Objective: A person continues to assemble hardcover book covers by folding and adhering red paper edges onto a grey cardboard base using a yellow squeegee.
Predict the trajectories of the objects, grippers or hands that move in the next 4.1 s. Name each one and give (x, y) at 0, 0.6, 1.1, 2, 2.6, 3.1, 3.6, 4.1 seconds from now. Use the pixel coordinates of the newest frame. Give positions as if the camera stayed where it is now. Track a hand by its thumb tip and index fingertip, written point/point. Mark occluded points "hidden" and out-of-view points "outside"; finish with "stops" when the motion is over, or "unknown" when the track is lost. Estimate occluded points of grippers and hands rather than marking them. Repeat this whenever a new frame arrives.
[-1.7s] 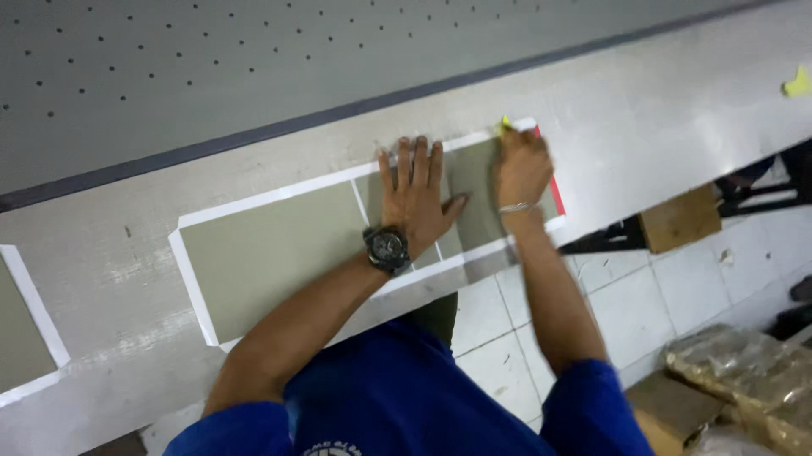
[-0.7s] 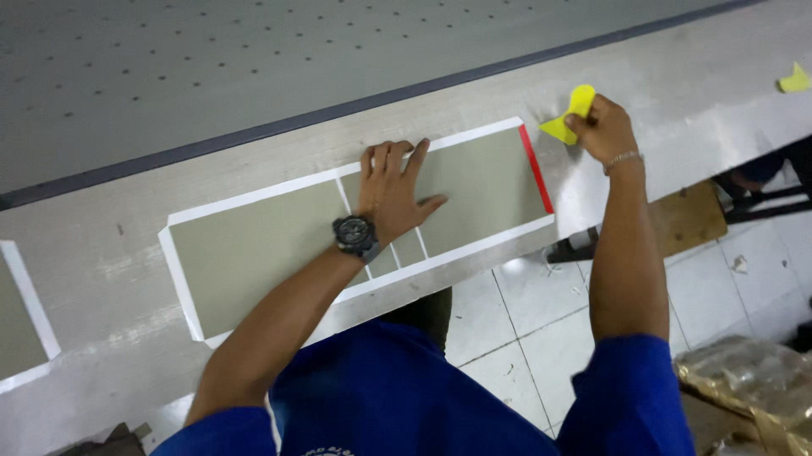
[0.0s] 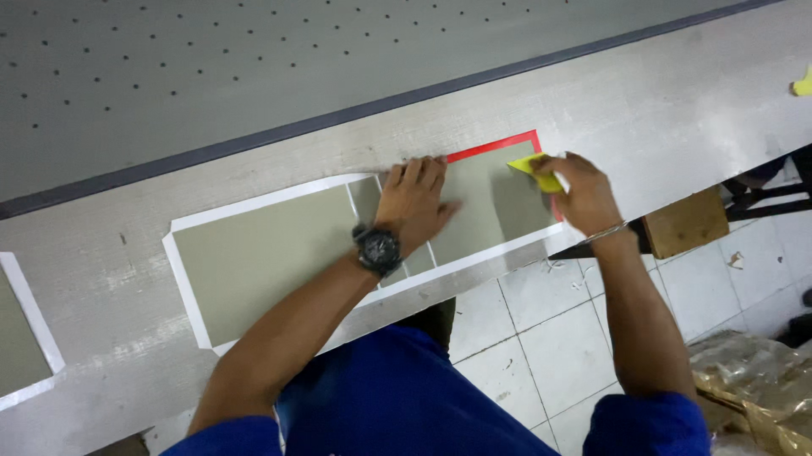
yellow squeegee: (538, 171) (442, 186) (515, 129) (411, 191) (532, 137) (357, 178) (300, 263) (214, 221)
grey board cover with red paper: (368, 234) (364, 244) (361, 244) (359, 243) (353, 245) (349, 249) (343, 252) (351, 271)
left hand: (459, 204)/(442, 162) (449, 233)/(434, 181) (434, 238)/(426, 184) (368, 252)/(346, 196) (357, 261)/(340, 207) (291, 255)/(254, 204) (275, 265)/(254, 226) (248, 291)/(238, 274)
right hand: (545, 176)/(539, 169) (455, 190)/(443, 181) (517, 131)/(524, 127) (416, 191)/(395, 191) (524, 140)/(532, 138) (345, 188)/(342, 183) (300, 263)/(294, 260) (203, 223)/(193, 224)

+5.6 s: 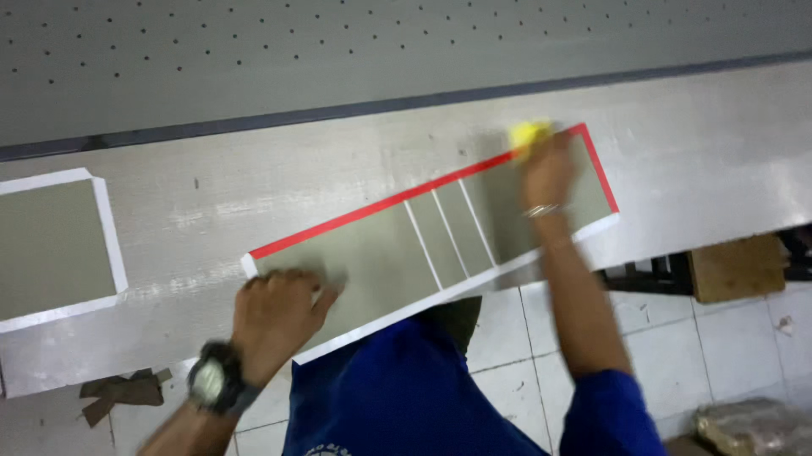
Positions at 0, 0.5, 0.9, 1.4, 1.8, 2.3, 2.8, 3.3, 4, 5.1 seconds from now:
yellow squeegee: (529, 134) (675, 196) (677, 199) (473, 243) (622, 172) (531, 167) (543, 157) (592, 228) (529, 158) (533, 143)
grey board cover with red paper: (434, 241) (447, 249) (416, 121) (415, 251) (388, 254) (383, 264) (341, 262) (336, 258) (366, 216) (359, 215)
left hand: (345, 283)/(319, 293) (489, 228)/(456, 177) (398, 154)/(413, 152) (471, 197)/(481, 177) (515, 150)/(533, 114) (505, 136)/(516, 129) (499, 145)/(500, 144) (479, 137)/(477, 101) (482, 199)/(458, 159) (400, 213)/(379, 160)
right hand: (531, 152)/(532, 147) (670, 191)/(667, 184) (676, 194)/(672, 187) (487, 254)/(487, 244) (615, 169)/(624, 169) (537, 172)/(535, 165) (531, 157)/(526, 155) (580, 237)/(582, 231) (529, 162)/(523, 156) (529, 151)/(524, 140)

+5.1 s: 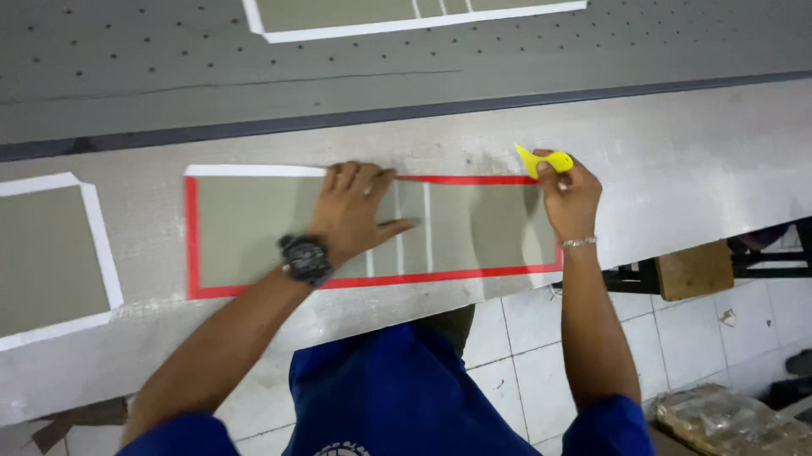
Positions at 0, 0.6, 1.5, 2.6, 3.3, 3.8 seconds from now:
yellow squeegee: (543, 161) (573, 167) (384, 216) (473, 26) (623, 106) (624, 166)
grey board cover with red paper: (374, 228) (433, 221) (413, 218) (451, 220) (420, 89) outside
grey board cover with red paper: (419, 11) (419, 11) (419, 11) (419, 11) outside (725, 56)
left hand: (416, 226)/(395, 173) (449, 226)/(443, 179) (366, 219)/(345, 177) (343, 213)/(313, 167) (214, 82)/(180, 100) outside
right hand: (539, 168)/(535, 157) (562, 177)/(556, 172) (391, 219)/(378, 216) (460, 41)/(477, 24) (625, 92)/(628, 105) (620, 161)/(632, 174)

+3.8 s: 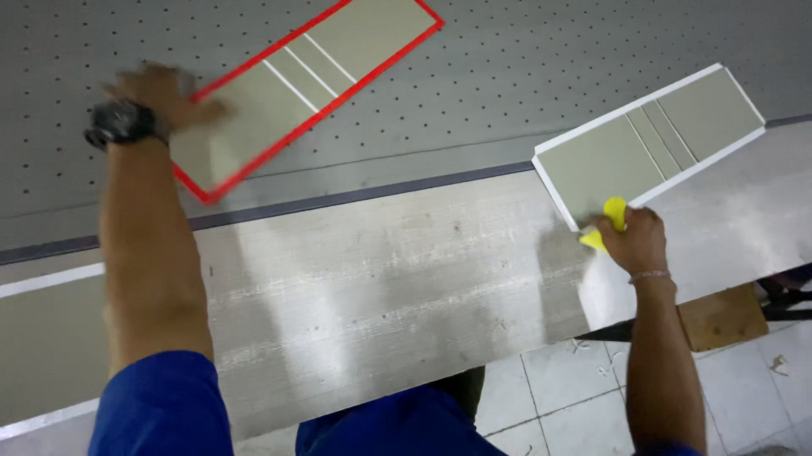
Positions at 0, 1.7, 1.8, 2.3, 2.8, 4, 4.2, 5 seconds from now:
yellow squeegee: (604, 224) (514, 311) (522, 299) (605, 263) (550, 291) (564, 273) (540, 230) (540, 274)
grey board cover with red paper: (298, 82) (311, 74) (335, 127) stops
grey board cover with red paper: (51, 348) (51, 348) (51, 348) outside outside (357, 299) (347, 301) (348, 303)
grey board cover with red paper: (653, 142) (631, 247) (634, 241) (634, 230) (679, 220) stops
left hand: (227, 108)/(171, 62) (251, 86)/(231, 78) (232, 91)/(214, 74) outside (74, 319)/(7, 299) (487, 275)/(492, 263) (492, 264)/(489, 260) (520, 232)/(515, 238)
right hand: (599, 220)/(613, 231) (520, 301)/(541, 287) (526, 289)/(551, 275) (606, 254)/(614, 260) (551, 280)/(556, 268) (553, 271)/(560, 276) (529, 235)/(538, 243) (534, 279)/(536, 269)

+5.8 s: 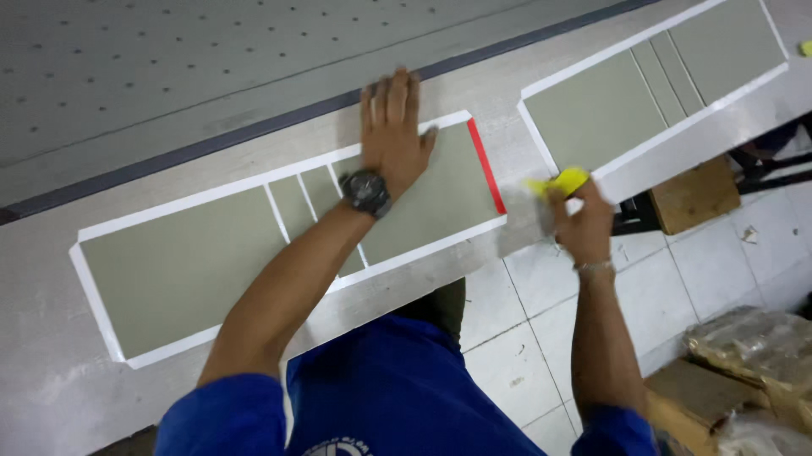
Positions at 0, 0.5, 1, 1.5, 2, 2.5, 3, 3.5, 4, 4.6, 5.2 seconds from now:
yellow squeegee: (558, 184) (446, 93) (501, 147) (490, 118) (393, 154) (360, 206) (388, 189) (295, 172) (262, 236) (155, 219) (232, 184)
left hand: (438, 129)/(416, 78) (418, 178)/(388, 139) (398, 206)/(387, 161) (395, 205)/(384, 167) (348, 204)/(317, 151) (321, 223)/(297, 184) (299, 224)/(289, 198) (261, 231)/(221, 188) (222, 251)/(203, 219) (113, 267)/(110, 238) (111, 263)/(117, 250)
right hand: (549, 189)/(552, 175) (449, 119)/(445, 103) (499, 147)/(498, 146) (485, 124)/(484, 120) (389, 156)/(386, 147) (367, 206)/(354, 206) (389, 187)/(392, 186) (285, 184)/(301, 179) (265, 243)/(250, 238) (166, 224)/(151, 226) (245, 185)/(245, 175)

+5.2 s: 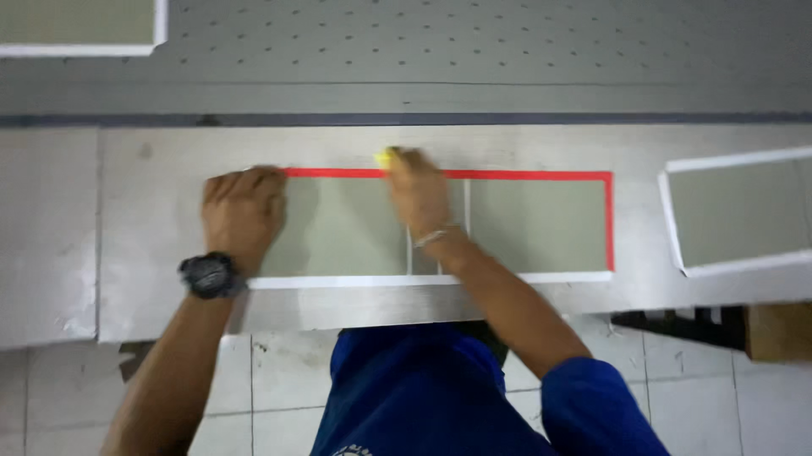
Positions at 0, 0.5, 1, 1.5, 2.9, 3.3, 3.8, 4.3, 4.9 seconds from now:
yellow squeegee: (387, 158) (671, 253) (729, 306) (506, 307) (661, 291) (659, 293) (683, 325) (682, 300) (666, 288)
grey board cover with red paper: (425, 225) (427, 231) (478, 144) (456, 244) (456, 244) (456, 244) (456, 244) (432, 241) (430, 245)
grey board cover with red paper: (76, 24) (76, 24) (76, 24) (76, 24) (105, 169) (115, 215) (351, 233) stops
left hand: (275, 189)/(283, 180) (474, 239)/(463, 168) (438, 127)/(428, 138) (474, 339)/(483, 348) (167, 175)/(135, 149) (160, 222)/(139, 201) (346, 166)/(344, 145) (607, 241)/(640, 225) (614, 230)/(627, 228)
right hand: (397, 164)/(400, 155) (671, 247)/(671, 248) (734, 303)/(727, 291) (509, 308)/(512, 292) (667, 286)/(667, 285) (666, 289)/(660, 285) (684, 314)/(678, 317) (676, 291)/(677, 291) (667, 285)/(672, 284)

